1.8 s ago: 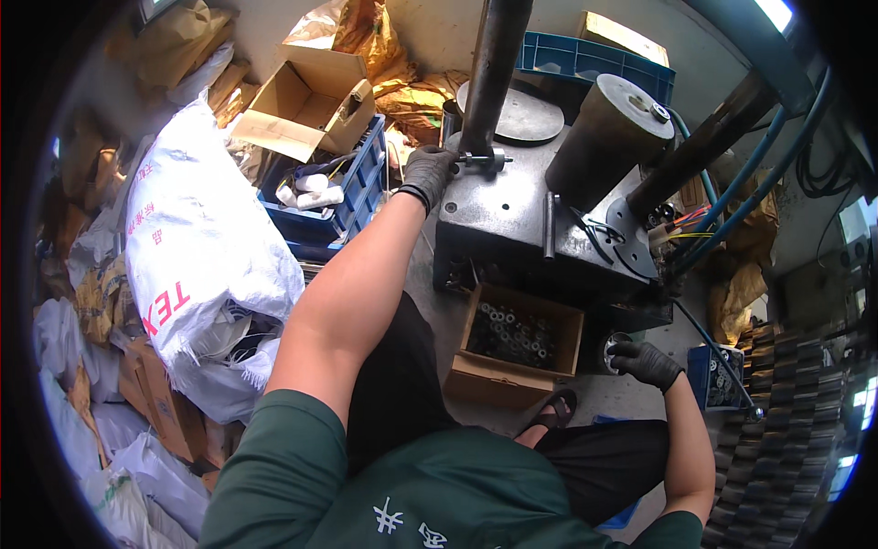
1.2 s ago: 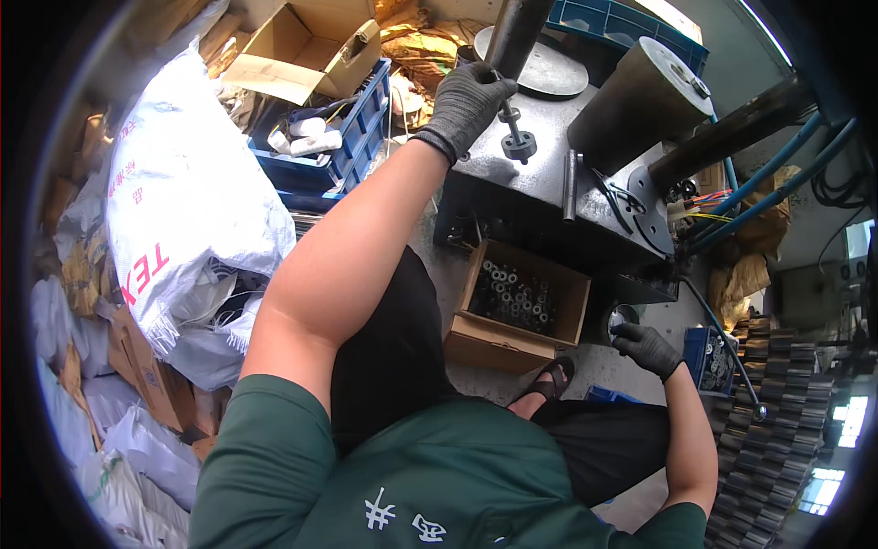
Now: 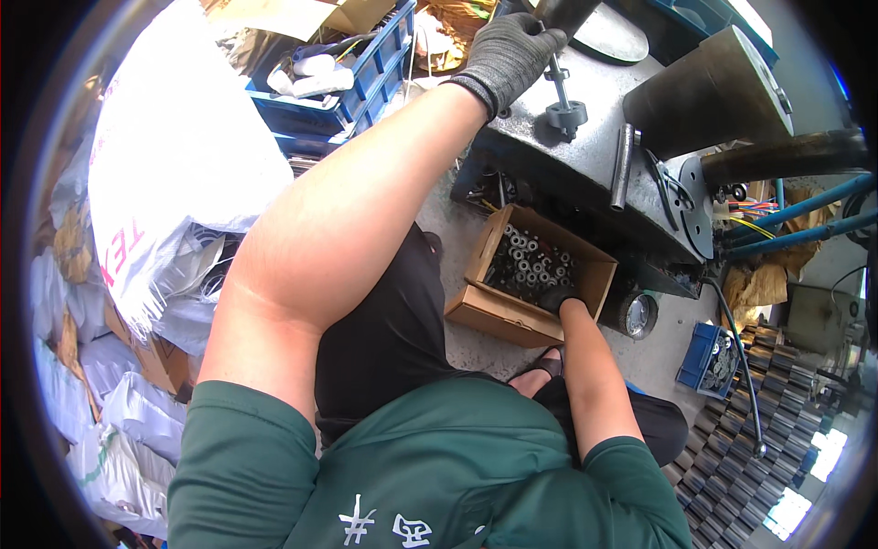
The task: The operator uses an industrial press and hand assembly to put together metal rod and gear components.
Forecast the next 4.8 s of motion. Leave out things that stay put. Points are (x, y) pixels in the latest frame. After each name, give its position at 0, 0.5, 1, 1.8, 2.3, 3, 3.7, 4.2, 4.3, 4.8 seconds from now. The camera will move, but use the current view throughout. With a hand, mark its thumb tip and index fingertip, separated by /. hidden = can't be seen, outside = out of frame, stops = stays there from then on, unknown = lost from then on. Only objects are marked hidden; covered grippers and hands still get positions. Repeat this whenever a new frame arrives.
metal shaft with gear and rotor: (562, 102) (567, 98) (595, 111) (604, 102) (572, 118) (550, 71) hidden (786, 50) (788, 48) (792, 58)
left hand: (559, 37)/(541, 38) (591, 53)/(570, 47) (625, 90)/(620, 77) (615, 119)/(606, 106) (591, 141)/(587, 127) (578, 103)/(571, 95) (802, 86)/(792, 46) (787, 76)/(784, 51) (791, 83)/(787, 57) (796, 96)/(790, 66)
right hand: (533, 295)/(539, 289) (529, 295)/(536, 283) (612, 288)/(614, 270) (769, 91)/(771, 91) (765, 164)/(770, 152) (596, 337)/(599, 328) (583, 338)/(585, 322) (591, 340)/(589, 326) (594, 349)/(591, 334) (628, 373)/(625, 355)

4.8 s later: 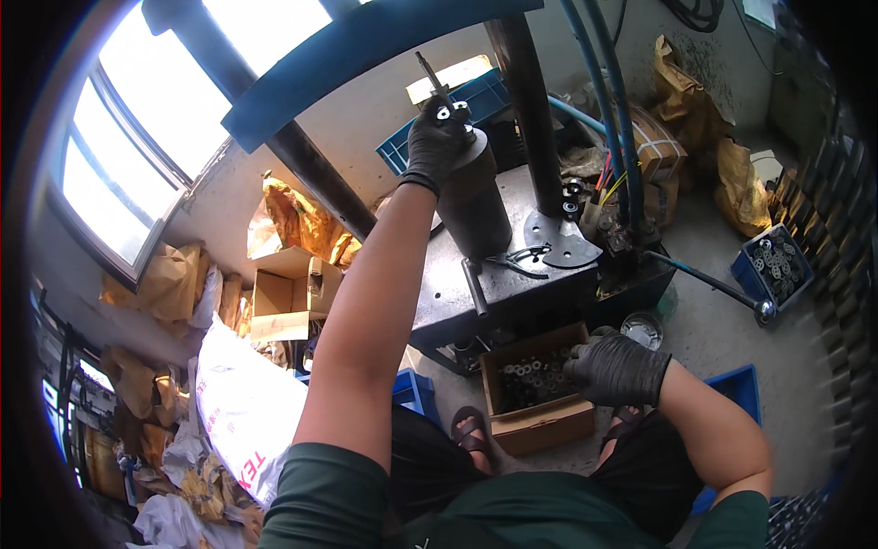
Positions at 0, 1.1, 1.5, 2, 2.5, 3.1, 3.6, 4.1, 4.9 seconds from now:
metal shaft with gear and rotor: (443, 96) (453, 96) (452, 98) (442, 101) (447, 101) (453, 100) (451, 101) (449, 103) (425, 101)
press lever with ball knob: (707, 279) (680, 298) (686, 296) (675, 237) (673, 280) (683, 288) (683, 287) (683, 287) (678, 193)
left hand: (471, 109)/(456, 96) (470, 108)/(452, 95) (474, 109)/(456, 94) (461, 109)/(453, 106) (467, 109)/(458, 107) (472, 108)/(460, 107) (465, 106)/(462, 104) (463, 111)/(459, 108) (442, 120)/(440, 103)
right hand: (590, 394)/(584, 384) (706, 370)/(719, 365) (717, 364)/(717, 357) (717, 152)/(715, 139) (712, 321)/(706, 307) (718, 344)/(709, 327) (716, 346)/(711, 335) (715, 351)/(710, 340) (670, 92)/(670, 88)

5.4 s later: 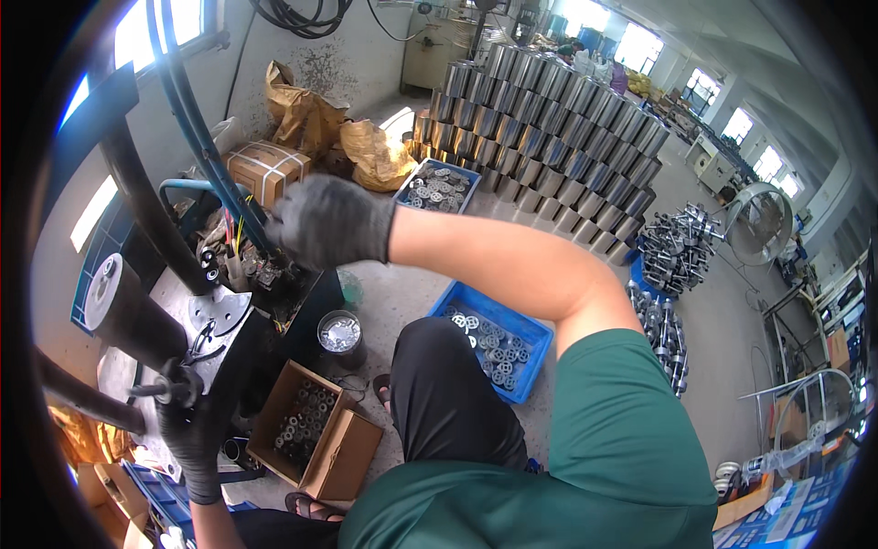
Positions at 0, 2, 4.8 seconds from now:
press lever with ball knob: (274, 240) (328, 248) (328, 248)
left hand: (201, 396)/(176, 367) (219, 410)/(206, 390) (210, 415)/(199, 400)
right hand: (286, 244)/(291, 232) (233, 405)/(239, 426) (428, 263)/(430, 255)

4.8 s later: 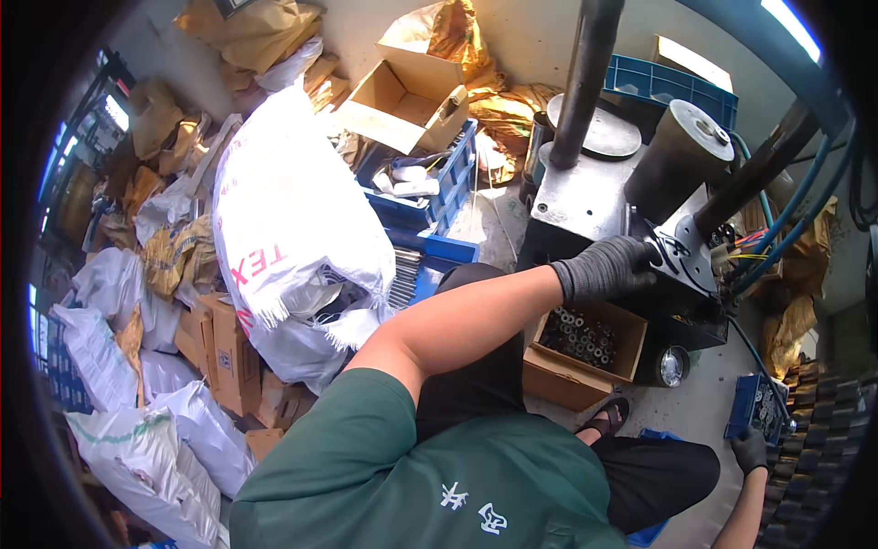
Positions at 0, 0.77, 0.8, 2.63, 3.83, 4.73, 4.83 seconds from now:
bunch of thin steel rods: hidden hidden hidden hidden (432, 298) (449, 298) (466, 300)
left hand: (651, 280)/(656, 262) (469, 236)/(469, 231) (454, 257)/(452, 252) (387, 270)/(373, 260) (446, 300)/(428, 300) (455, 312)/(443, 297) (469, 311)/(458, 297)
right hand: (733, 443)/(739, 442) (679, 342)/(676, 338) (676, 343)/(672, 339) (679, 361)/(675, 360) (681, 356)/(679, 358) (690, 369)/(687, 368) (699, 377)/(696, 376)

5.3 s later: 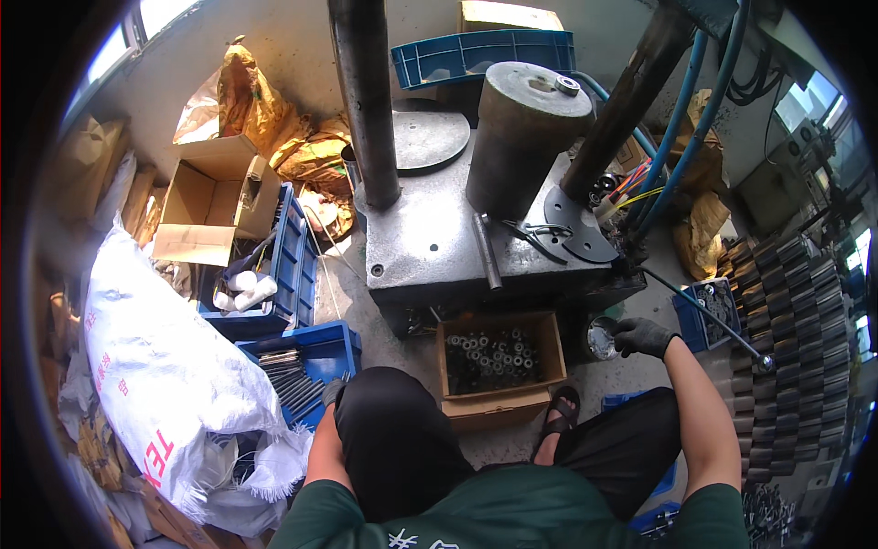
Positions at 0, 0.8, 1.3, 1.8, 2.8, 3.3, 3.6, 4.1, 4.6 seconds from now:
bunch of thin steel rods: (343, 358) (305, 325) (421, 199) (454, 232) (453, 235) (469, 237) stops
single thin steel rod: hidden hidden hidden hidden hidden hidden (425, 228) (431, 219) (464, 194)
left hand: (354, 366)/(345, 357) (312, 340)/(313, 326) (419, 224)/(409, 195) (427, 230)/(424, 214) (428, 232)/(422, 217) (445, 236)/(444, 222) (420, 233)/(417, 218) (434, 247)/(416, 210) (475, 231)/(472, 211)
right hand: (616, 341)/(611, 337) (587, 325)/(578, 304) (526, 316)/(519, 303) (504, 234)/(491, 219) (514, 257)/(502, 240) (521, 271)/(521, 258) (534, 270)/(532, 259) (565, 260)/(565, 252) (595, 258)/(588, 238)

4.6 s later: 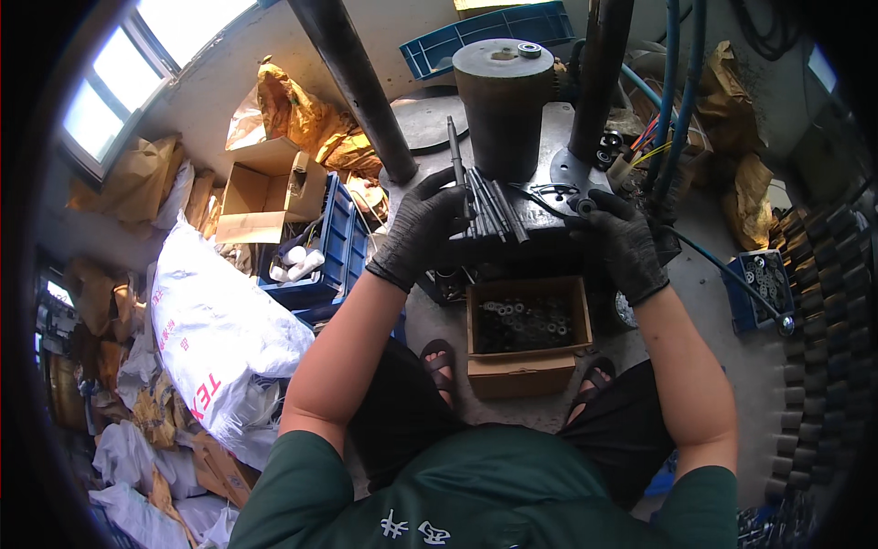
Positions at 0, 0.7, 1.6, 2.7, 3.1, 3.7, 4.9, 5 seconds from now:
flat metal spacer ring: (528, 49) (528, 49) (528, 49) (528, 49) (541, 52) (604, 183) (548, 168) (548, 168)
single thin steel rod: (457, 162) (564, 249) (556, 230) (622, 90) (551, 36) (610, 174) hidden hidden
left hand: (465, 192)/(470, 177) (554, 294)/(559, 280) (539, 275)/(547, 247) (452, 201)/(445, 191) (451, 197)/(444, 187) (448, 197)/(443, 187) (419, 190)/(410, 180) (418, 189)/(408, 179)
right hand: (589, 211)/(586, 194) (588, 224)/(578, 205) (552, 224)/(534, 227) (598, 88)/(590, 96) (539, 56)/(561, 55) (601, 184)/(612, 175) (656, 455)/(661, 454) (655, 456)/(659, 455)

